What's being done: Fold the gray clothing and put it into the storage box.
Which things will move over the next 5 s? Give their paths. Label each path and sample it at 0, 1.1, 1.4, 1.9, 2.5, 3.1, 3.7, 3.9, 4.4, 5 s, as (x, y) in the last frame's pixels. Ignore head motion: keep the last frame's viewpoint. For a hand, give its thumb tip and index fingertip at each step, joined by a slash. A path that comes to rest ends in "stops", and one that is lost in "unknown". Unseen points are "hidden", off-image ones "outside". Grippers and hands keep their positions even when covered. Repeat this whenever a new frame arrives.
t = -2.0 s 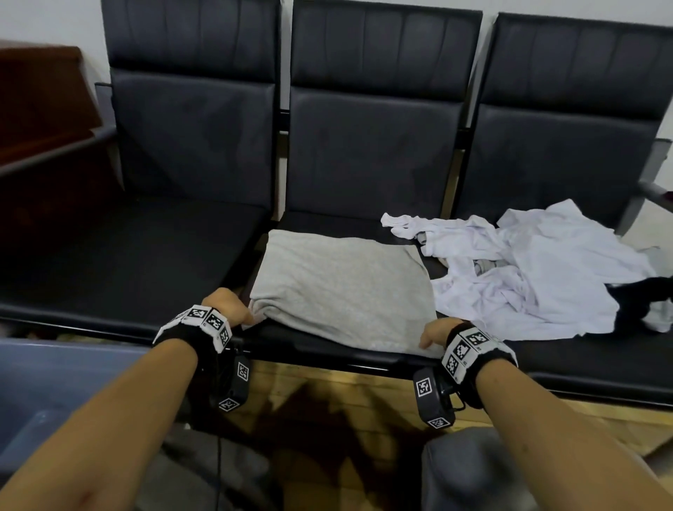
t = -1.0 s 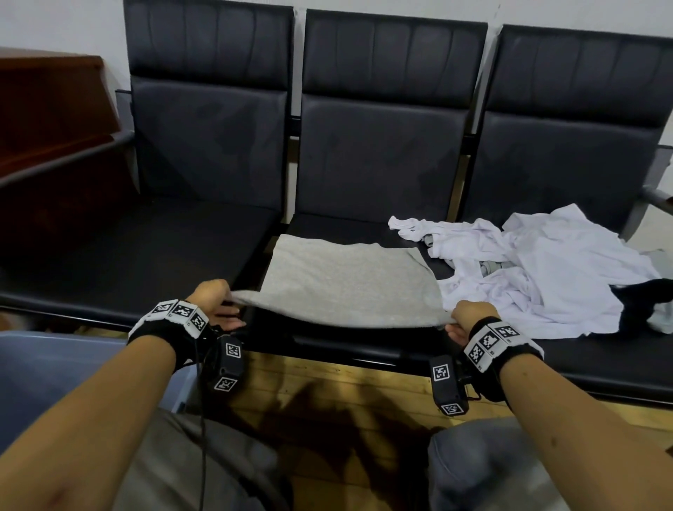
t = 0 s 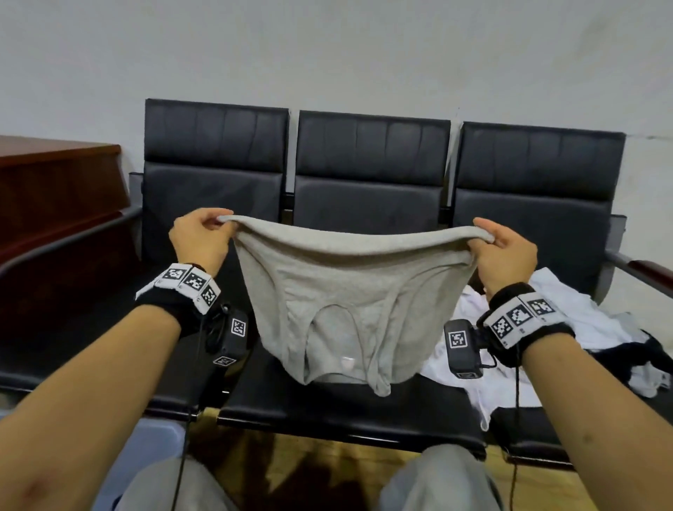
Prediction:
gray tank top: (352, 295) (351, 276) (350, 277) (342, 313) (337, 331) (340, 318) (340, 325) stops
left hand: (237, 224)/(233, 212) (219, 194)/(218, 190) (215, 183)/(213, 179) (259, 237)/(258, 237) (256, 290)/(256, 289) (267, 259)/(267, 262) (276, 303)/(278, 304) (285, 332)/(279, 330) (291, 335)/(281, 335) (325, 344)/(327, 340)
right hand: (468, 240)/(473, 220) (498, 231)/(493, 232) (499, 224)/(494, 226) (435, 259)/(434, 263) (423, 299)/(422, 301) (422, 273)/(419, 277) (385, 310)/(381, 307) (371, 334)/(368, 331) (358, 335)/(358, 340) (357, 353)/(365, 360)

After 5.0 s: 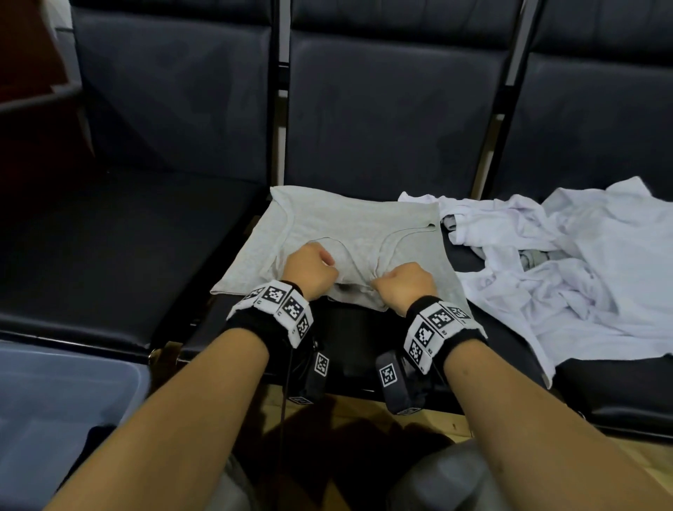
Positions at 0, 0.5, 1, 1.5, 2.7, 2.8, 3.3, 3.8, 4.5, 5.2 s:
left hand: (330, 269)/(333, 263) (360, 281)/(361, 282) (359, 280)/(359, 273) (344, 279)/(354, 280) (284, 227)/(275, 228) (280, 210)/(274, 211) (277, 287)/(263, 282) (245, 280)/(220, 272) (245, 292)/(258, 251) (263, 271)/(260, 274)
right hand: (374, 283)/(384, 293) (393, 286)/(392, 277) (371, 273)/(385, 288) (406, 282)/(406, 275) (410, 236)/(409, 238) (428, 215)/(425, 216) (409, 300)/(418, 302) (427, 299)/(463, 285) (423, 329)/(394, 291) (426, 281)/(421, 284)

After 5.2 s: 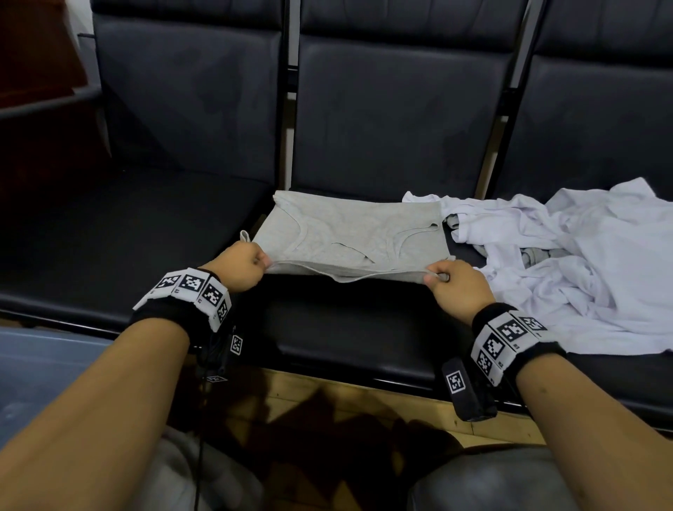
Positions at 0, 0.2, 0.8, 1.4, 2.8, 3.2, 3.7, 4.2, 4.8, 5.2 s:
gray tank top: (353, 239) (352, 249) (341, 251) (338, 281) (338, 262) (346, 272) (344, 266) (339, 271) (346, 265) (343, 265)
left hand: (270, 263)/(267, 266) (264, 292)/(261, 276) (248, 250)/(242, 244) (250, 261)/(245, 257) (278, 210)/(273, 213) (291, 228)/(277, 229) (251, 225)/(242, 229) (256, 226)/(241, 233) (316, 266)/(307, 256) (354, 276)/(336, 257)
right hand: (427, 275)/(422, 278) (433, 279)/(427, 275) (456, 256)/(448, 264) (445, 260)/(439, 263) (401, 238)/(411, 240) (401, 242)/(429, 251) (444, 240)/(446, 235) (431, 243)/(451, 245) (455, 279)/(449, 276) (433, 277)/(441, 277)

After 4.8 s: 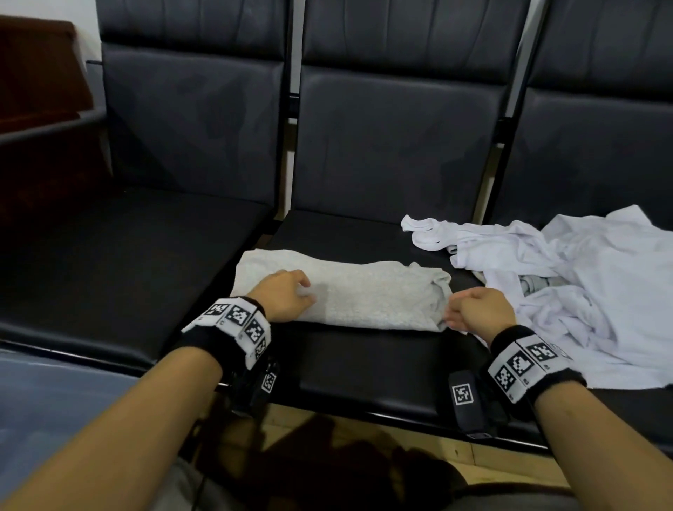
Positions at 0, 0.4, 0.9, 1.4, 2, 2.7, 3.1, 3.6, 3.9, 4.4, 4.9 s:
left hand: (315, 295)/(306, 283) (353, 305)/(335, 284) (349, 315)/(332, 289) (328, 311)/(318, 291) (260, 253)/(241, 264) (259, 246)/(249, 240) (299, 261)/(283, 240) (315, 292)/(299, 263) (266, 266)/(240, 256) (263, 282)/(236, 290) (263, 272)/(238, 281)
right hand: (454, 308)/(448, 305) (433, 306)/(441, 306) (463, 291)/(469, 295) (461, 293)/(464, 301) (430, 264)/(440, 284) (437, 270)/(447, 254) (401, 253)/(413, 248) (361, 299)/(373, 277) (353, 281)/(366, 260) (294, 310)/(319, 284) (293, 310)/(306, 280)

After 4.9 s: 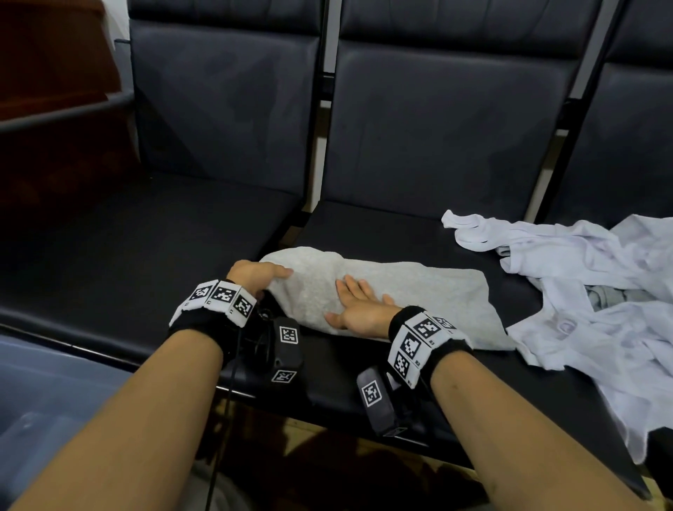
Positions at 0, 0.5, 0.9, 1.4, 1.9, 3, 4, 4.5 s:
gray tank top: (381, 295) (380, 295) (387, 293) (405, 282) (417, 295) (424, 297) (342, 268) outside
left hand: (294, 270)/(265, 278) (289, 229)/(291, 238) (397, 255)/(405, 261) (365, 242)/(374, 246) (395, 300)/(387, 273) (402, 274)/(378, 284) (295, 228)/(289, 247) outside
right hand: (325, 314)/(339, 280) (355, 282)/(346, 270) (390, 217)/(371, 250) (435, 246)/(427, 256) (454, 281)/(450, 279) (450, 288)/(479, 295) (381, 243)/(380, 265) (48, 228)/(76, 233)

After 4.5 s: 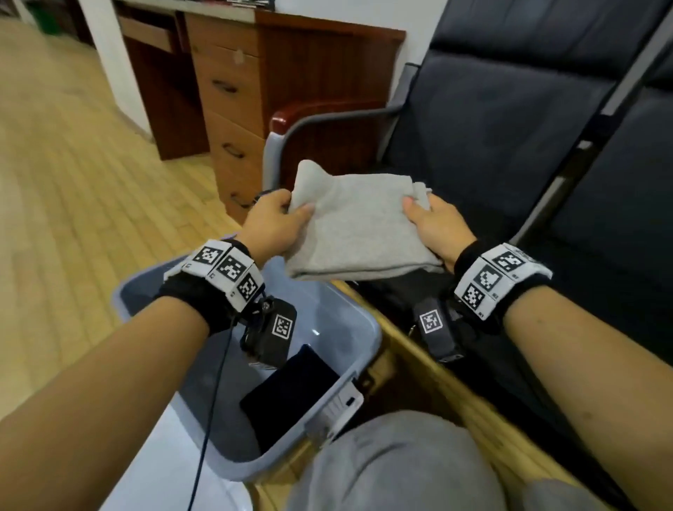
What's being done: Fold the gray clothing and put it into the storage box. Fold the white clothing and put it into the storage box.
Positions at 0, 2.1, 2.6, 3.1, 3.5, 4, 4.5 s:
gray tank top: (357, 224) hidden (293, 387) hidden hidden hidden hidden

